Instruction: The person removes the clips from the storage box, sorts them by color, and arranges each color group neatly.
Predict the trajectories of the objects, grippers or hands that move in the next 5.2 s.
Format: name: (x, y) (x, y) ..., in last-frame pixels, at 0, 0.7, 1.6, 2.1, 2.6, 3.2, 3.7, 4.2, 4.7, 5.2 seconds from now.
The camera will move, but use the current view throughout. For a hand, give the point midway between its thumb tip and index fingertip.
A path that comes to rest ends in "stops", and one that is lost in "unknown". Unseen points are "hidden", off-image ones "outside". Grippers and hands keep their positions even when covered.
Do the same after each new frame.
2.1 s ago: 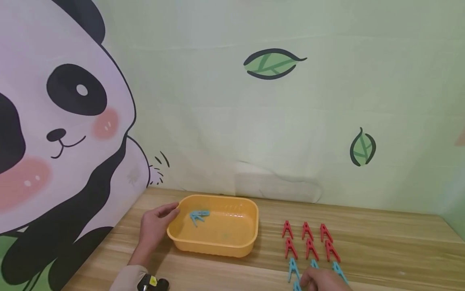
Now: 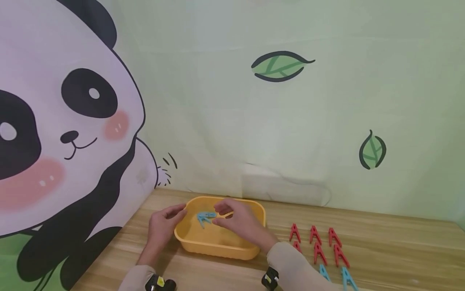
blue plastic clip: (209, 215) (209, 215) (208, 222) (209, 223) (210, 224) (211, 226) (213, 216) (222, 209) (244, 213) (264, 226)
right hand: (212, 209) (207, 210) (210, 216) (210, 218) (210, 219) (211, 220) (213, 212) (220, 206) (239, 211) (257, 221)

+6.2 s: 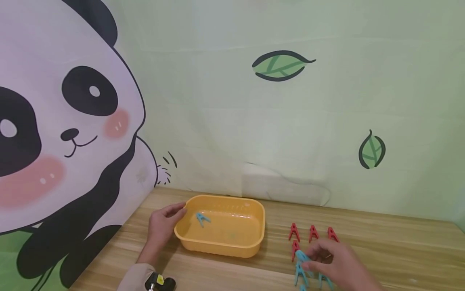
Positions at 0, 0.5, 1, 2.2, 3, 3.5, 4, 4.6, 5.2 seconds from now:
blue plastic clip: (304, 259) (318, 276) (325, 288) outside outside outside hidden hidden hidden
right hand: (294, 251) (308, 269) (317, 283) (320, 283) (318, 282) (317, 282) (314, 274) (272, 235) (232, 220)

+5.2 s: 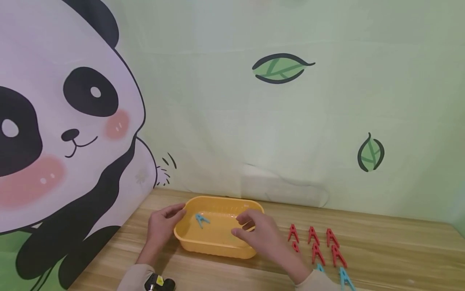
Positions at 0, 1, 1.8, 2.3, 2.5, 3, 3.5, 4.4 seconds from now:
blue plastic clip: (201, 220) (201, 220) (201, 218) (200, 219) (200, 219) (201, 218) (200, 220) (211, 214)
right hand: (231, 221) (203, 215) (201, 214) (200, 215) (200, 216) (201, 214) (202, 217) (213, 212)

